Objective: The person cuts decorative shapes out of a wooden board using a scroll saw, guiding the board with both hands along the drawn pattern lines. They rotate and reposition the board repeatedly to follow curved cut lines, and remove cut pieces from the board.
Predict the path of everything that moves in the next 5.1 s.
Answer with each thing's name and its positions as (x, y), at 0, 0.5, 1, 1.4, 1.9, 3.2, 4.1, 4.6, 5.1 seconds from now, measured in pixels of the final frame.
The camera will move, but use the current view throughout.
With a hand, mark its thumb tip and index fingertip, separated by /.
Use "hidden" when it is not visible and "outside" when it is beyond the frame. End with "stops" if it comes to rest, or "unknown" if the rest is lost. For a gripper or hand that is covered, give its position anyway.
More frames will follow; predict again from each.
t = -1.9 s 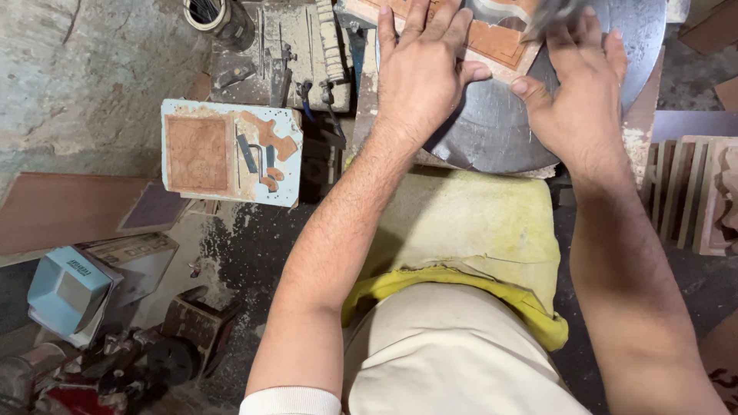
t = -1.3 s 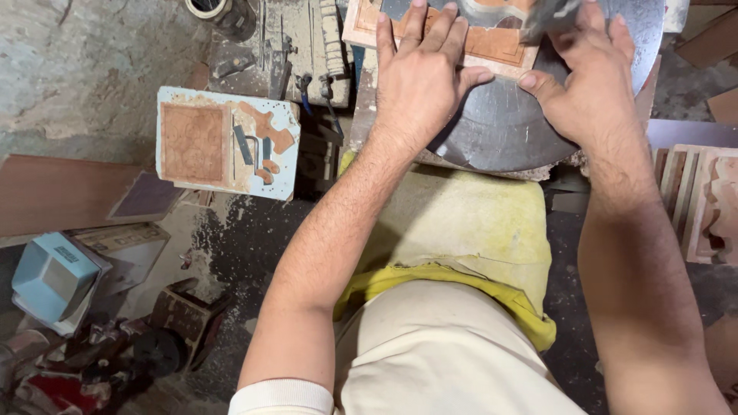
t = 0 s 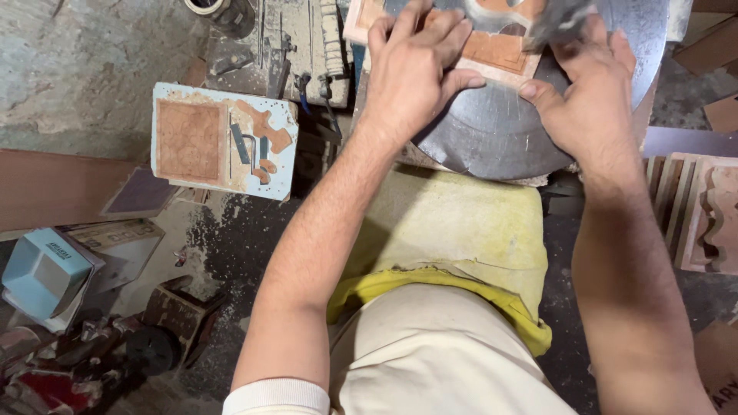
wooden board with drawn pattern and cut-outs: (467, 17) (453, 23) (450, 34) (459, 37) (458, 22) (424, 44) (423, 76) (424, 80) (413, 23)
left hand: (482, 82)/(466, 20) (478, 96)/(465, 35) (477, 101)/(465, 41) (486, 97)/(471, 39) (493, 86)/(473, 32) (513, 74)/(477, 18) (502, 102)/(471, 53) (499, 113)/(471, 65) (438, 91)/(447, 45)
right hand: (523, 89)/(548, 43) (533, 90)/(548, 45) (534, 94)/(544, 53) (536, 90)/(552, 51) (552, 61)/(549, 41) outside (535, 0)/(534, 12) (530, 6)/outside (529, 40)/outside

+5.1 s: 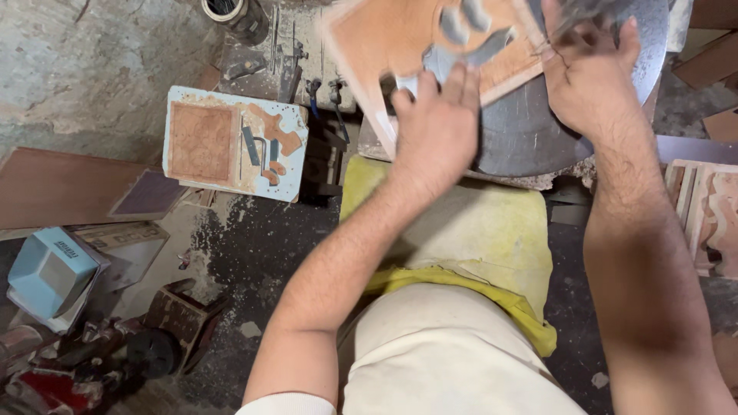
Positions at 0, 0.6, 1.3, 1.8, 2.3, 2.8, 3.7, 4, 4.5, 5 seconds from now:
wooden board with drawn pattern and cut-outs: (429, 48) (471, 31) (457, 39) (453, 15) (455, 5) outside outside outside (531, 43) (542, 43)
left hand: (457, 113)/(464, 68) (444, 60)/(470, 31) (411, 101)/(454, 60) (411, 91)/(449, 51) (423, 102)/(456, 49) (425, 80)/(466, 43) (448, 43)/outside (463, 48)/outside (441, 95)/(442, 45) (498, 62)/(493, 25)
right hand: (546, 58)/(543, 11) (528, 91)/(549, 46) (639, 73)/(663, 44) (574, 35)/(593, 24) (650, 54)/(665, 21) (546, 37)/outside (424, 140)/(448, 96) (559, 66)/(562, 41) outside outside

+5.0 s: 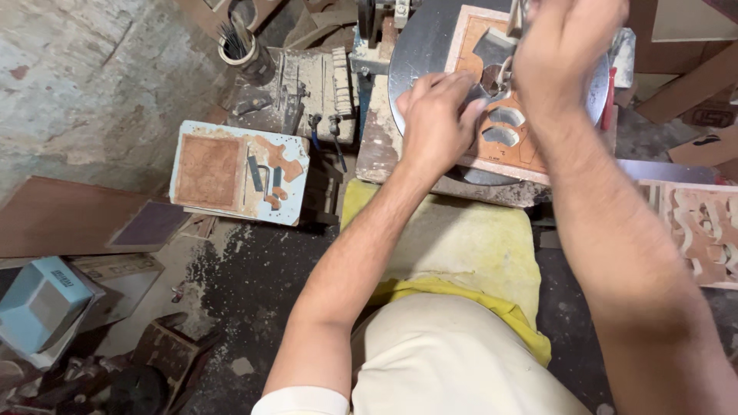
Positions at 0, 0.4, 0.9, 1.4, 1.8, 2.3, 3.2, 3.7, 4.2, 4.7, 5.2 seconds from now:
wooden board with drawn pattern and cut-outs: (517, 95) (538, 96) (529, 100) (539, 98) (520, 88) (524, 88) (463, 33) (462, 33) (465, 34) (453, 40) (456, 48)
left hand: (481, 109)/(474, 80) (531, 88)/(516, 79) (528, 96)/(516, 91) (532, 91)/(520, 92) (492, 90)/(487, 50) (461, 131)/(442, 99) (396, 88)/(386, 67) (398, 84)/(384, 61) (400, 84)/(387, 62) (394, 85)/(379, 64) (416, 104)/(391, 72)
right hand: outside/(548, 16) (587, 113)/(575, 107) (532, 25)/(568, 2) (615, 80)/(591, 52) (708, 29)/outside (575, 137)/(587, 124) (537, 65)/(504, 49) (534, 67)/(504, 50) (540, 64)/(526, 60) (522, 75)/(502, 79) (532, 74)/(539, 63)

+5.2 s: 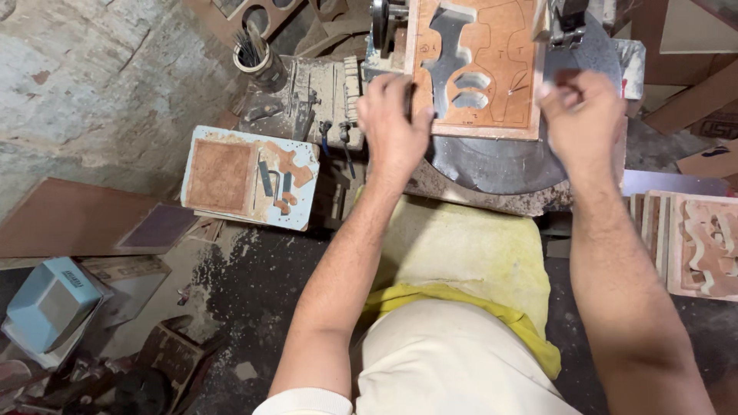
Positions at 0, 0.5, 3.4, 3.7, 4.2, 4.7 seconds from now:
wooden board with drawn pattern and cut-outs: (475, 60) (481, 59) (460, 92) (446, 92) (451, 90) (458, 104)
left hand: (433, 114)/(410, 81) (534, 88)/(534, 40) (476, 183)/(472, 97) (464, 175)/(461, 98) (470, 169)/(467, 96) (479, 183)/(477, 108)

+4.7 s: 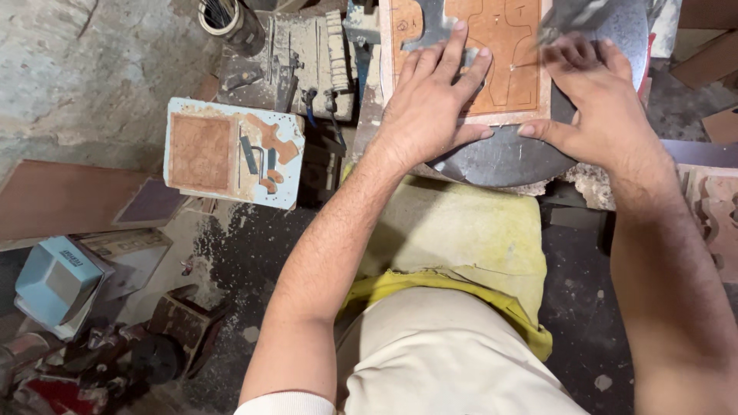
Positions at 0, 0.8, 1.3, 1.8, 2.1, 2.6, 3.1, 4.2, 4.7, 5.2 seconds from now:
wooden board with drawn pattern and cut-outs: (467, 48) (476, 64) (482, 59) (481, 57) (482, 53) (479, 46) (479, 46) (492, 47) (496, 47) (494, 39)
left hand: (487, 136)/(488, 52) (501, 147)/(495, 60) (500, 145)/(501, 57) (501, 139)/(504, 51) (500, 134)/(503, 48) (497, 126)/(498, 39) (494, 122)/(499, 35) (503, 117)/(513, 25) (512, 115)/(519, 23) (515, 108)/(518, 17)
right hand: (526, 136)/(552, 62) (539, 140)/(559, 70) (534, 142)/(566, 65) (535, 139)/(563, 68) (537, 133)/(567, 62) (529, 122)/(563, 55) (534, 121)/(553, 60) (546, 118)/(564, 59) (554, 114)/(571, 60) (550, 102)/(576, 65)

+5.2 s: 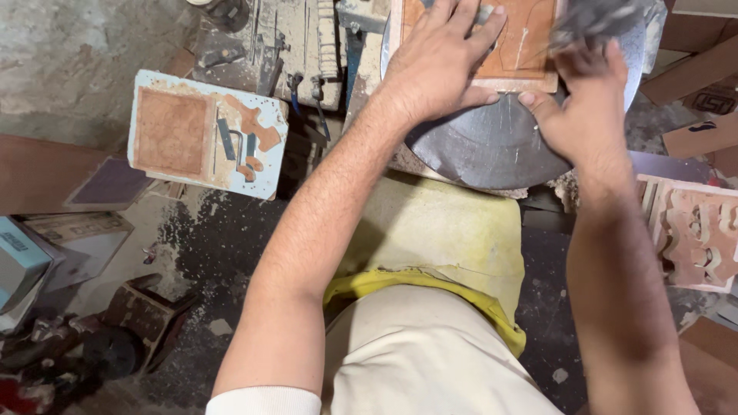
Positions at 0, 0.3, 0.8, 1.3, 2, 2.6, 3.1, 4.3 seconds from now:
wooden board with drawn pattern and cut-outs: (475, 28) (465, 24) (430, 26) (422, 90) (425, 106) (431, 101) (434, 91) (491, 145)
left hand: (490, 100)/(500, 7) (489, 104)/(486, 13) (500, 104)/(463, 28) (432, 89)/(405, 29) (359, 108)/(335, 64) (362, 101)/(337, 57) (369, 91)/(339, 48) (471, 243)/(459, 267)
right hand: (524, 97)/(550, 62) (505, 107)/(542, 60) (510, 86)/(538, 40) (514, 77)/(511, 30) (520, 89)/(534, 36) (522, 80)/(530, 52) (532, 69)/(544, 17) (529, 53)/(535, 59)

